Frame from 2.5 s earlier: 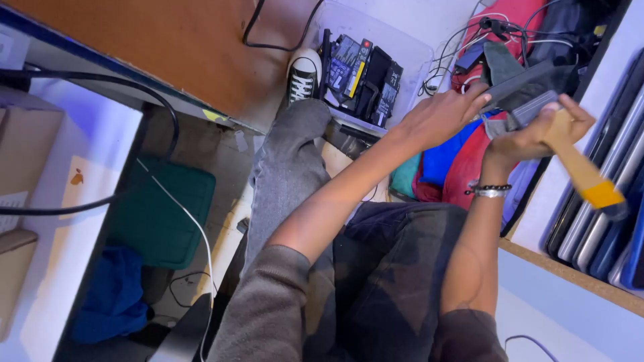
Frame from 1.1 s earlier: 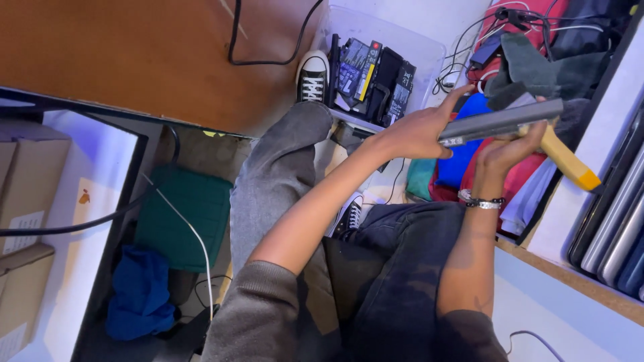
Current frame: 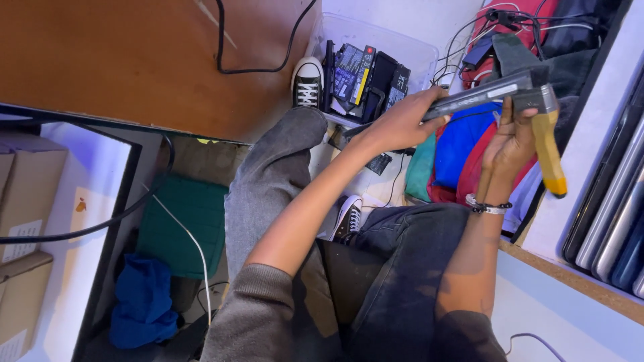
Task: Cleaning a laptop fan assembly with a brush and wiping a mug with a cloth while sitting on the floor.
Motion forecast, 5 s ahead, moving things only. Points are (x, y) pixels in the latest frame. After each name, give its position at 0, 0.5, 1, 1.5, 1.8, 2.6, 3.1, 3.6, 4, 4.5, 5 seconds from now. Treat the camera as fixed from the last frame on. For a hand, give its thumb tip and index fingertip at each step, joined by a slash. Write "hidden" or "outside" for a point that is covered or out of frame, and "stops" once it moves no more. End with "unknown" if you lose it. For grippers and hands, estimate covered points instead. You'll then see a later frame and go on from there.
wooden paintbrush with yellow handle: (544, 131) (562, 125) (567, 160) (541, 159) (521, 142) (493, 130) (503, 134) (504, 134) (495, 129) (505, 132) (506, 131)
long black laptop battery: (483, 97) (414, 107) (405, 106) (387, 133) (380, 136) (369, 136) (364, 135) stops
left hand: (444, 120)/(445, 103) (423, 117)/(428, 106) (414, 114)/(418, 111) (453, 137)/(417, 126) (439, 134)/(413, 122) (428, 131)/(396, 126) (424, 130)/(394, 129) (432, 127)/(396, 125) (426, 136)/(398, 130) (431, 125)/(393, 127) (418, 120)/(385, 126)
right hand: (532, 112)/(531, 96) (531, 116)/(547, 103) (598, 152)/(550, 139) (565, 147)/(531, 149) (534, 129)/(508, 136) (510, 119)/(491, 124) (511, 123)/(493, 126) (511, 122)/(493, 126) (504, 120)/(488, 122) (516, 123)/(495, 128) (502, 116)/(480, 117)

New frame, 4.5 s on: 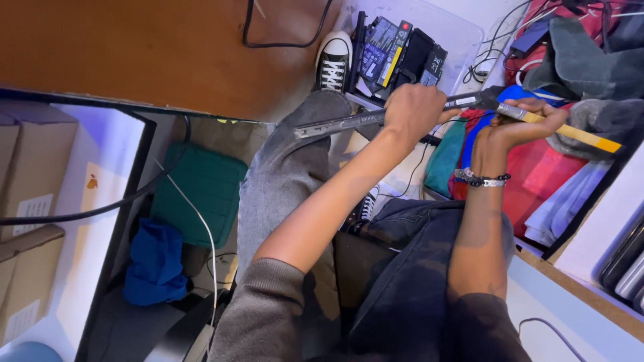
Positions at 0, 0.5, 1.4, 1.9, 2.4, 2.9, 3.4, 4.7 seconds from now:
wooden paintbrush with yellow handle: (543, 122) (547, 121) (549, 92) (567, 78) (586, 72) (559, 94) (575, 63) (567, 102)
long black laptop battery: (388, 115) (383, 116) (386, 102) (419, 64) (429, 79) (424, 99) (420, 99) (419, 101)
left hand: (459, 110)/(417, 110) (446, 103)/(408, 108) (459, 83)/(419, 86) (444, 60)/(448, 33) (443, 82)/(466, 38) (450, 98)/(448, 83) (450, 99)/(445, 80) (448, 100)/(443, 81)
right hand: (558, 112)/(533, 117) (545, 104)/(519, 103) (543, 68)/(533, 63) (536, 69)/(573, 30) (590, 84)/(641, 59) (512, 67)/(540, 65) (540, 55)/(557, 49) (504, 68)/(531, 62)

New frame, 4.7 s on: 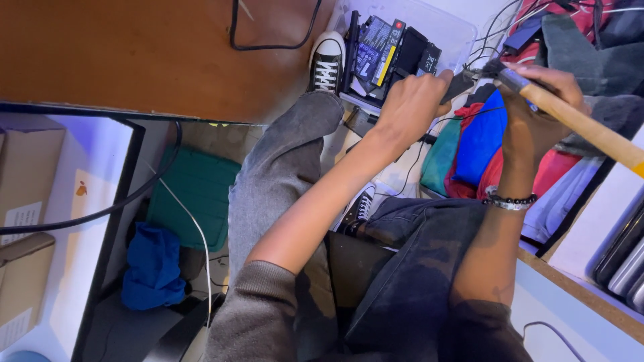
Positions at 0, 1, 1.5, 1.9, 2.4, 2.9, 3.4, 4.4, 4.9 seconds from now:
wooden paintbrush with yellow handle: (562, 111) (523, 128) (503, 130) (564, 109) (571, 73) (554, 72) (560, 89) (549, 122) (552, 113)
long black laptop battery: (415, 109) (417, 115) (417, 119) (422, 113) (412, 116) (408, 116) (412, 118) (410, 121) (416, 117)
left hand: (443, 108)/(438, 88) (439, 119)/(435, 102) (439, 127)/(429, 119) (443, 119)/(437, 99) (441, 118)/(439, 94) (435, 120)/(435, 100) (437, 122)/(438, 102) (434, 124)/(432, 107) (438, 124)/(433, 109)
right hand: (498, 76)/(524, 71) (476, 87)/(481, 82) (463, 94)/(465, 87) (506, 86)/(528, 75) (508, 89)/(563, 68) (490, 90)/(525, 61) (484, 94)/(516, 82) (476, 105)/(516, 98) (492, 112)/(510, 95)

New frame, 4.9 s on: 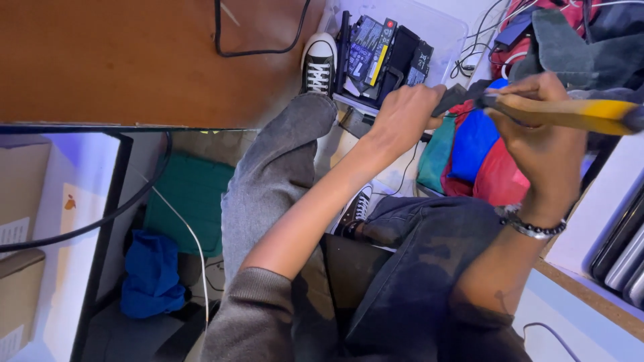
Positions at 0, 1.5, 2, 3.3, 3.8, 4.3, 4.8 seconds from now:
wooden paintbrush with yellow handle: (548, 111) (518, 153) (544, 131) (498, 100) (500, 144) (517, 150) (516, 134)
long black laptop battery: (413, 117) (409, 141) (415, 157) (392, 153) (391, 151) (401, 165) (389, 167)
left hand: (435, 124)/(430, 109) (449, 56)/(440, 92) (468, 82)/(449, 121) (448, 69)/(425, 115) (445, 63)/(437, 96) (461, 91)/(439, 105) (451, 85)/(431, 108)
right hand: (488, 111)/(506, 94) (457, 123)/(466, 108) (494, 113)/(501, 97) (446, 121)/(435, 119) (440, 123)/(441, 121) (468, 116)/(489, 115) (473, 108)/(471, 108)

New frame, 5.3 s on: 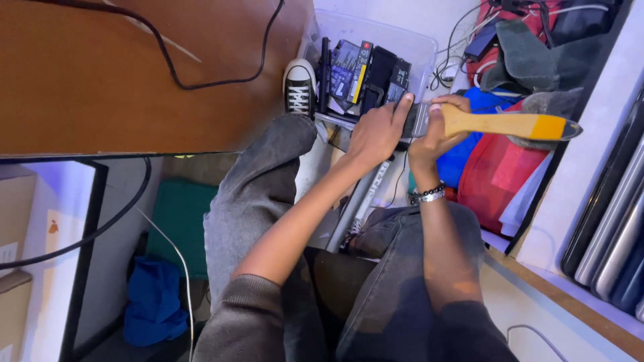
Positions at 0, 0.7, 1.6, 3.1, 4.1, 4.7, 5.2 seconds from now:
wooden paintbrush with yellow handle: (478, 123) (478, 99) (468, 89) (366, 82) (378, 91) (386, 89) (384, 88)
long black laptop battery: (369, 179) (414, 78) (395, 33) (325, 25) (338, 50) (346, 47) (346, 51)
left hand: (409, 97)/(399, 118) (404, 11)/(426, 39) (416, 13)/(397, 4) (327, 15)/outside (344, 32)/(342, 28) (354, 34)/(350, 28) (352, 33)/(349, 25)
right hand: (432, 107)/(434, 105) (463, 70)/(477, 49) (454, 69)/(473, 57) (372, 114)/(385, 114) (386, 119)/(394, 117) stops

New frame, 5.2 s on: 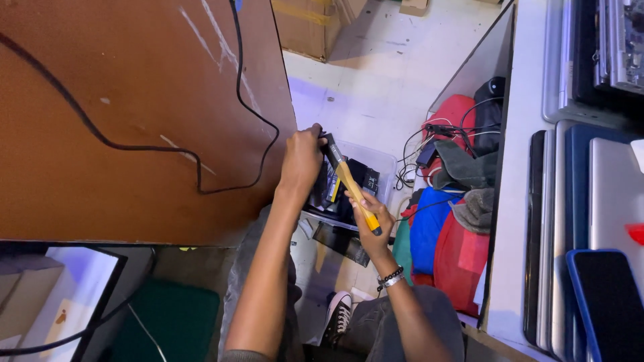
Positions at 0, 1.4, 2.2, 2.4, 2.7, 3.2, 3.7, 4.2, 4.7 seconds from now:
wooden paintbrush with yellow handle: (349, 181) (347, 183) (347, 186) (350, 183) (344, 190) (353, 195) (355, 193) (367, 165) (351, 165)
long black laptop battery: (318, 153) (315, 145) (317, 148) (318, 152) (318, 151) (331, 155) (328, 153) (324, 154) (317, 145)
left hand: (322, 141)/(320, 135) (323, 136)/(316, 129) (323, 140)/(319, 139) (323, 146)/(319, 146) (320, 143)/(319, 143) (333, 150)/(330, 147) (329, 146)/(326, 143) (327, 135)/(322, 130) (322, 132)/(317, 124)
right hand: (352, 203)/(358, 202) (350, 202)/(358, 203) (350, 202)/(359, 203) (356, 202)/(364, 202) (350, 204)/(357, 204) (355, 206)/(362, 208) (361, 205)/(370, 210) (390, 192)/(387, 179) (353, 206)/(359, 179)

